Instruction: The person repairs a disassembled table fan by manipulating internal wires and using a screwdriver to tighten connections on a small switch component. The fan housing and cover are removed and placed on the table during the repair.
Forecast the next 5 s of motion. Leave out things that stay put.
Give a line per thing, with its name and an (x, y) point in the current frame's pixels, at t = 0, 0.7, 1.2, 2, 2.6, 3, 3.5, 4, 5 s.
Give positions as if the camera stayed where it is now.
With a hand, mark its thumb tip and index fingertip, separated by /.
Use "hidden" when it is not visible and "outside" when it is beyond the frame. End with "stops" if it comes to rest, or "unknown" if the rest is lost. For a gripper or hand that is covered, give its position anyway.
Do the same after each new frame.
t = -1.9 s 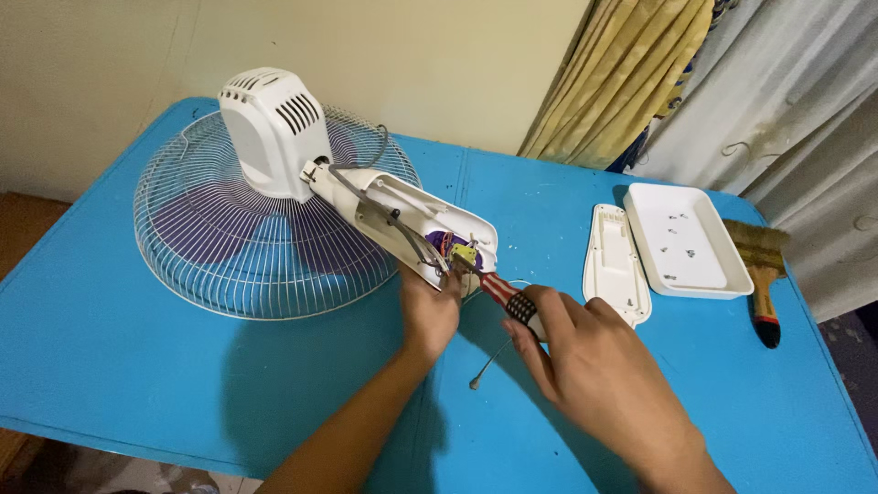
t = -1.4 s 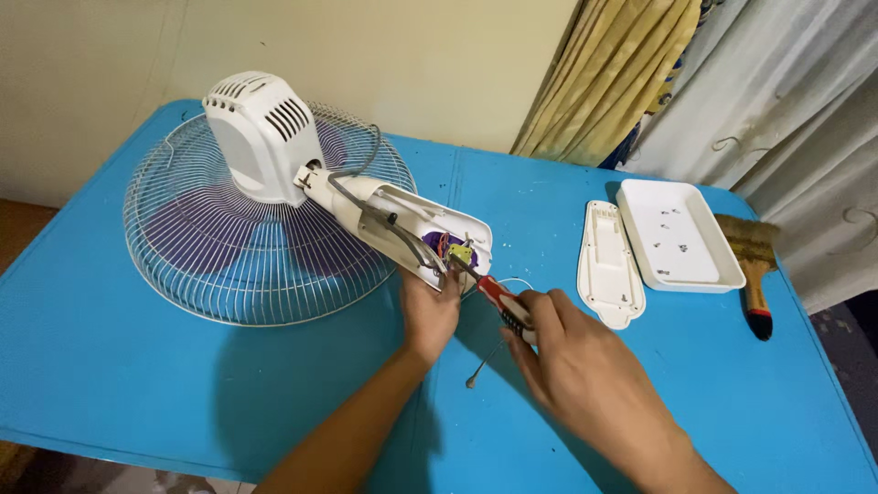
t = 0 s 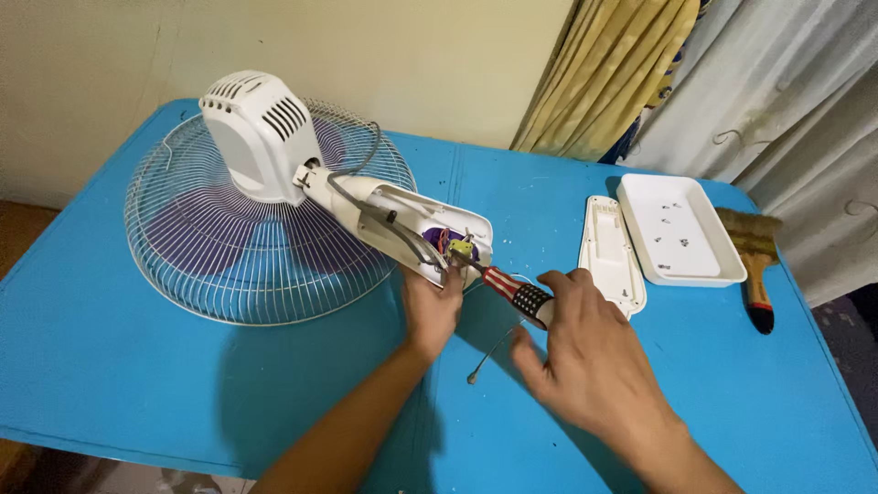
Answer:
right hand: (511, 323)/(550, 276) (506, 330)/(542, 317) (501, 325)/(534, 315) (487, 324)/(528, 270) (489, 336)/(509, 285) (502, 288)/(533, 308) (497, 305)/(529, 299) (499, 315)/(523, 292) (481, 311)/(509, 278)

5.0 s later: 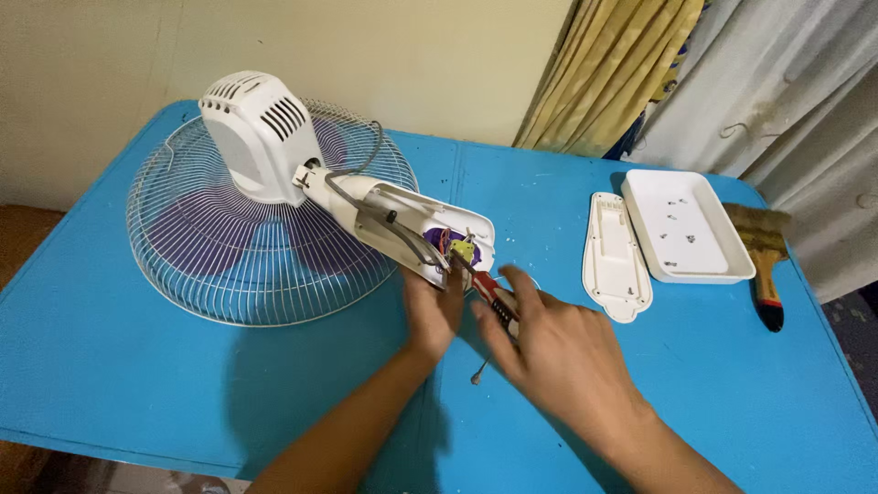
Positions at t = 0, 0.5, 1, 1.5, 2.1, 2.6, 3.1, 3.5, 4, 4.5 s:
stars-and-stripes screwdriver: (494, 295) (499, 287) (492, 288) (494, 284) (492, 294) (495, 289) (599, 284) (549, 286) (530, 302) (533, 307)
left hand: (455, 260)/(431, 239) (455, 263)/(426, 239) (461, 262)/(437, 243) (459, 262)/(431, 239) (457, 263)/(428, 237) (458, 264)/(428, 237) (458, 268)/(434, 248) (441, 260)/(417, 243) (446, 277)/(434, 251) (449, 280)/(434, 252)
right hand: (483, 313)/(511, 279) (504, 294)/(522, 293) (501, 330)/(505, 283) (495, 298)/(527, 303) (498, 327)/(526, 307) (500, 300)/(546, 324) (640, 269)/(645, 276) (587, 283)/(578, 287) (539, 320)/(549, 302) (526, 266)/(539, 237)

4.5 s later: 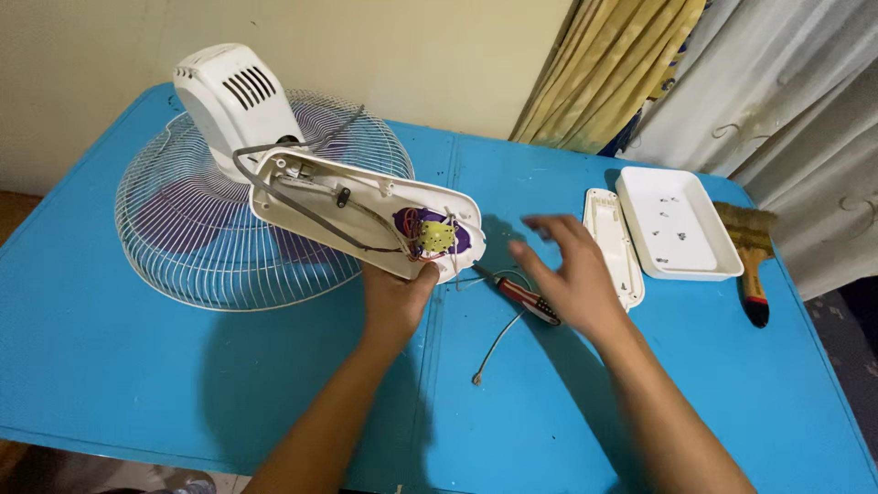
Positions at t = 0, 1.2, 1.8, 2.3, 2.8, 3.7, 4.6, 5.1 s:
left hand: (433, 265)/(417, 236) (434, 265)/(415, 232) (436, 254)/(401, 227) (439, 252)/(403, 223) (436, 252)/(398, 223) (437, 253)/(407, 229) (436, 255)/(398, 228) (439, 258)/(398, 227)
right hand: (512, 250)/(527, 221) (447, 235)/(454, 215) (455, 234)/(453, 220) (455, 233)/(455, 220) (478, 231)/(480, 213) (449, 248)/(477, 214) (474, 254)/(453, 238) (473, 261)/(451, 243)

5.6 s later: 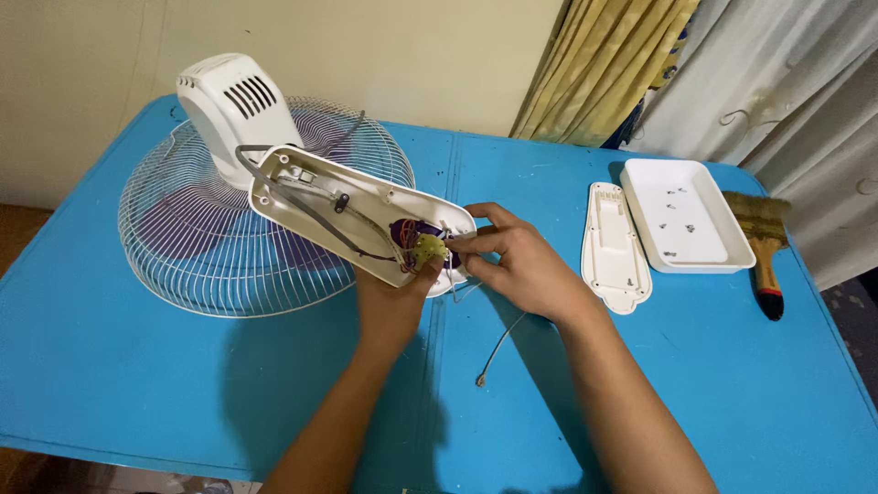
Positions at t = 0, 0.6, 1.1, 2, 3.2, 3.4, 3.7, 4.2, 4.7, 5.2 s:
right hand: (468, 264)/(447, 246) (467, 256)/(456, 238) (464, 252)/(444, 233) (467, 248)/(452, 235) (462, 241)/(454, 230) stops

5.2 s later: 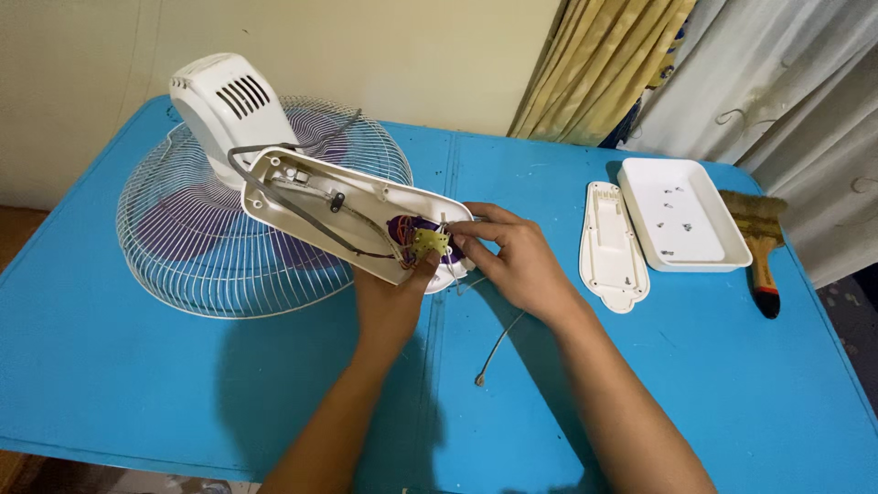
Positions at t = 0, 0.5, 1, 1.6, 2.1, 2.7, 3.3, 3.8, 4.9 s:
small metal screw: (627, 280) (625, 277) (624, 275) (548, 255) (459, 231) hidden hidden hidden hidden
right hand: (461, 240)/(448, 225) (489, 223)/(487, 213) (623, 278)/(627, 270) (599, 257)/(603, 255) (464, 237)/(463, 231) (458, 242)/(462, 237) (458, 243)/(460, 227) stops

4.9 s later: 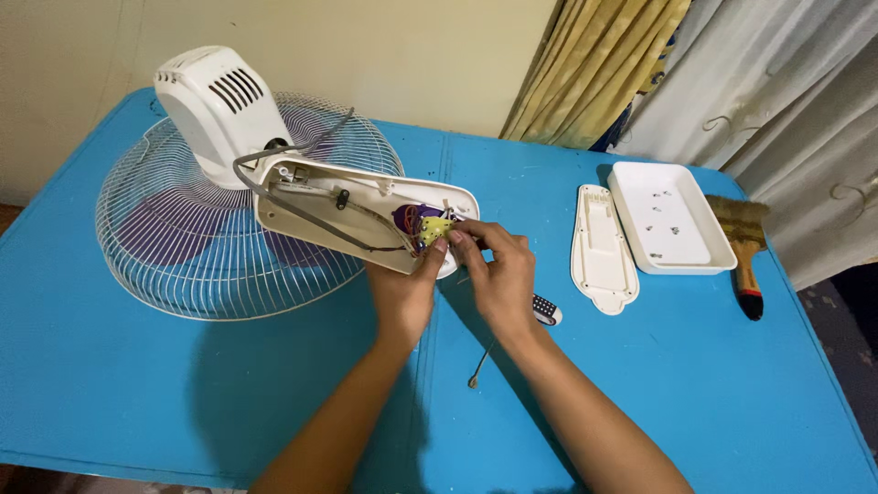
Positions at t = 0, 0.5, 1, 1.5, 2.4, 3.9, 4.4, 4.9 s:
stars-and-stripes screwdriver: (539, 305) (539, 305) (539, 305) (505, 291) (545, 275) (527, 276) stops
right hand: (456, 235)/(459, 225) (468, 232)/(466, 221) (457, 232)/(463, 223) (514, 319)/(524, 291) (557, 284)/(575, 273) (549, 300)/(568, 283) (566, 293)/(573, 270) (568, 298)/(576, 270)

